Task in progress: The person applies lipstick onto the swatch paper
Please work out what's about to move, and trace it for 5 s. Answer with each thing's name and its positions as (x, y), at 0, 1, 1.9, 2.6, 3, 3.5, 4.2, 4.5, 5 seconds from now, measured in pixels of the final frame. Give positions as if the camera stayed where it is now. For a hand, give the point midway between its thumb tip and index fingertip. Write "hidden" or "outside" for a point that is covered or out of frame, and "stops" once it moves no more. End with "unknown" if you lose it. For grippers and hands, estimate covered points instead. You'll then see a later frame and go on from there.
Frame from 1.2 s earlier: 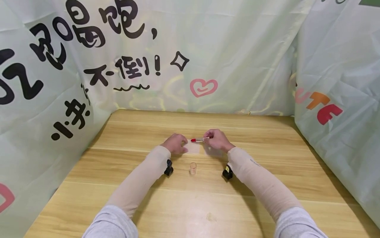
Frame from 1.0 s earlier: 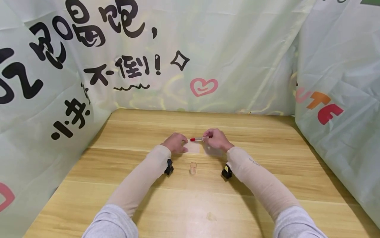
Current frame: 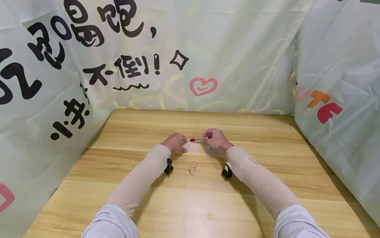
red lipstick in a silver tube: (200, 139) (201, 141) (201, 144) (200, 146) (200, 148) (200, 148) (203, 145) (205, 144) (211, 142)
right hand: (206, 139) (206, 142) (206, 144) (206, 146) (206, 147) (206, 147) (209, 145) (211, 143) (217, 142)

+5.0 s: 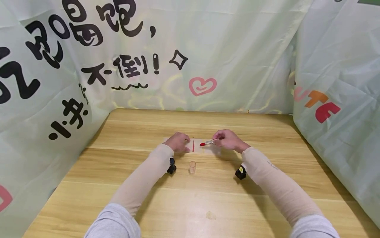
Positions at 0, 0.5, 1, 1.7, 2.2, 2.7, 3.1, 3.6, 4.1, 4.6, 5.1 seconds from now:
red lipstick in a silver tube: (211, 142) (214, 141) (217, 142) (221, 141) (221, 140) (220, 140) (220, 140) (221, 141) (221, 142) (221, 143) (222, 145)
left hand: (193, 147) (190, 147) (190, 147) (204, 146) (209, 148) stops
right hand: (217, 142) (220, 142) (223, 142) (228, 140) (228, 139) (227, 139) (227, 140) (228, 140) (228, 141) (228, 142) (229, 144)

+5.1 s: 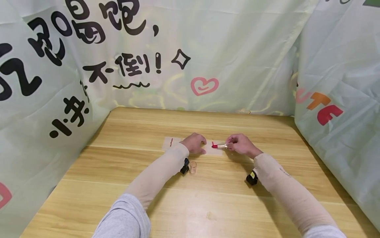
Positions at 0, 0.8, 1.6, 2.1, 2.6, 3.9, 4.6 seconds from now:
red lipstick in a silver tube: (223, 146) (224, 149) (225, 152) (225, 152) (225, 150) (221, 143) (208, 146)
right hand: (230, 145) (231, 148) (232, 151) (231, 151) (233, 150) (230, 144) (216, 147)

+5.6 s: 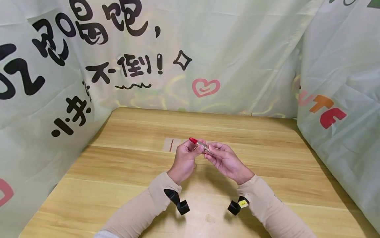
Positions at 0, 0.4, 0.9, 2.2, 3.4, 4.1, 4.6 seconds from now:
red lipstick in a silver tube: (202, 146) (202, 148) (202, 148) (207, 148) (221, 150) (220, 150) (216, 153)
clear lipstick cap: (193, 169) (193, 169) (193, 169) (193, 169) (193, 167) (192, 165) (194, 157)
left hand: (208, 145) (204, 147) (201, 146) (204, 145) (200, 168) (199, 170) (201, 160)
right hand: (210, 148) (209, 149) (207, 150) (211, 151) (224, 153) (224, 153) (221, 155)

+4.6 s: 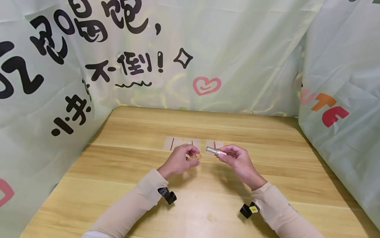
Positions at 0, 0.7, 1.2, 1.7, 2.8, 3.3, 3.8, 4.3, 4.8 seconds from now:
red lipstick in a silver tube: (217, 152) (211, 157) (209, 158) (207, 159) (206, 161) (215, 153) (228, 144) (231, 146) (231, 147)
clear lipstick cap: (195, 156) (196, 157) (202, 158) (202, 158) (202, 158) (211, 147) (230, 138) (234, 139) (234, 141)
left hand: (203, 160) (204, 158) (208, 160) (209, 161) (210, 161) (203, 147) (183, 143) (173, 147) (173, 150)
right hand: (223, 154) (217, 158) (214, 159) (214, 158) (210, 163) (217, 153) (230, 146) (234, 144) (235, 148)

